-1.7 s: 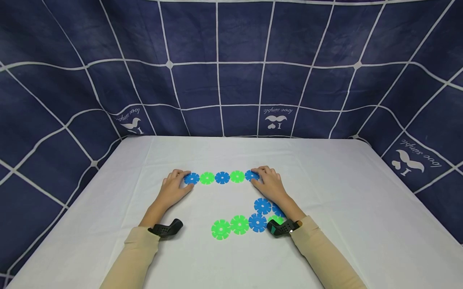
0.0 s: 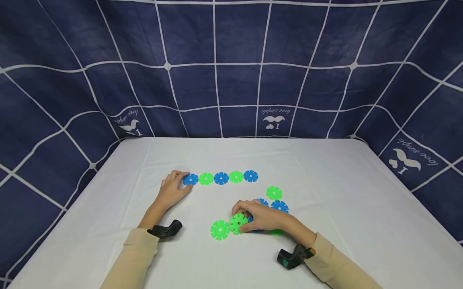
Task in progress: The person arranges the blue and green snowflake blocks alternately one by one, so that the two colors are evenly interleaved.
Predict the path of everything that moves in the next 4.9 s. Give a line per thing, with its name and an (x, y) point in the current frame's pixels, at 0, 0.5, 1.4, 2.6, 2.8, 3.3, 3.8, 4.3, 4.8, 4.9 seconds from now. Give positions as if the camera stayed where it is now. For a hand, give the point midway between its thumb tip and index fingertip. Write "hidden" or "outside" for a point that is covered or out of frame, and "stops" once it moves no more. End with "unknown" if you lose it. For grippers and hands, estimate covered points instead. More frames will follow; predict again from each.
green snowflake block: (239, 223) (245, 204) (266, 174) stops
right hand: (232, 226) (237, 202) (265, 173) (264, 178) (264, 177) (257, 192) (255, 205) stops

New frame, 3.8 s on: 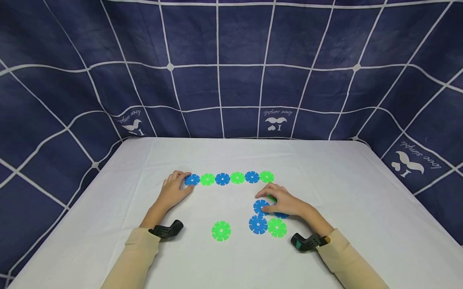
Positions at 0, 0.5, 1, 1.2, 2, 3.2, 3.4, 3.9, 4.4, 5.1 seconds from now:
blue snowflake block: (262, 207) (262, 207) (262, 206) (262, 206) (278, 178) (282, 176) stops
right hand: (256, 206) (257, 209) (258, 207) (257, 205) (275, 175) (282, 179) (282, 179) (278, 179) (272, 194) (273, 196)

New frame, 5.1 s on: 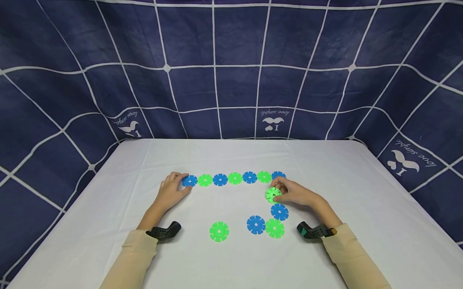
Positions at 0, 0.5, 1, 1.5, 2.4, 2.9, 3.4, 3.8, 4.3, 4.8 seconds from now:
green snowflake block: (273, 194) (277, 187) (291, 172) (295, 173) (294, 177) stops
right hand: (271, 196) (273, 185) (290, 169) (295, 172) (294, 177) (294, 177) (290, 171) (269, 176) (246, 195) (225, 224)

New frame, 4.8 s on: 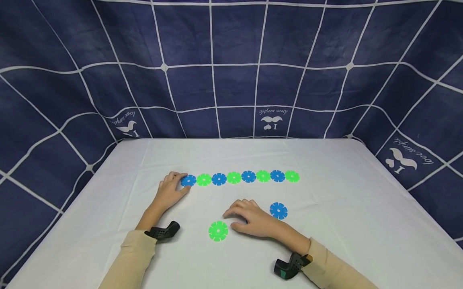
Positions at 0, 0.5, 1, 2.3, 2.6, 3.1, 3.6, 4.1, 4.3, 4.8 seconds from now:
blue snowflake block: hidden hidden hidden (255, 223) (257, 221) (276, 200) (295, 186) (308, 174) stops
right hand: (224, 223) (224, 227) (224, 228) (252, 227) (254, 220) (272, 199) (293, 183) (309, 171) (312, 170) (310, 173)

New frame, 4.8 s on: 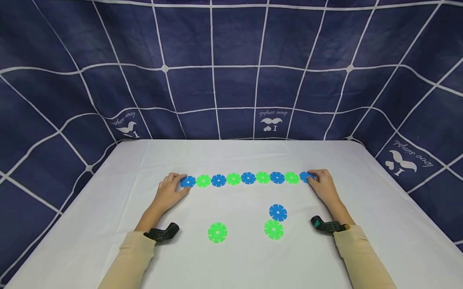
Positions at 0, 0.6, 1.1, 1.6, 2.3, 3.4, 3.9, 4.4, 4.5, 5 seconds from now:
green snowflake block: (217, 233) (217, 233) (217, 233) (217, 233) (217, 233) (224, 230) (227, 228) (231, 226) (234, 224) (250, 211)
right hand: (310, 175) (307, 176) (306, 173) (268, 177) (217, 226) (222, 232) (224, 228) (226, 226) (229, 225) (248, 209)

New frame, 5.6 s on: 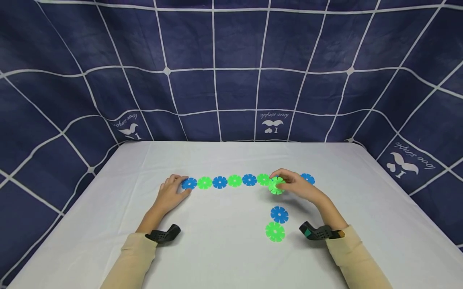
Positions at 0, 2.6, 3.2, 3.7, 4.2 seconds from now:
green snowflake block: (276, 185) (322, 177) stops
right hand: (272, 183) (326, 177) (324, 177) (325, 177) (311, 173)

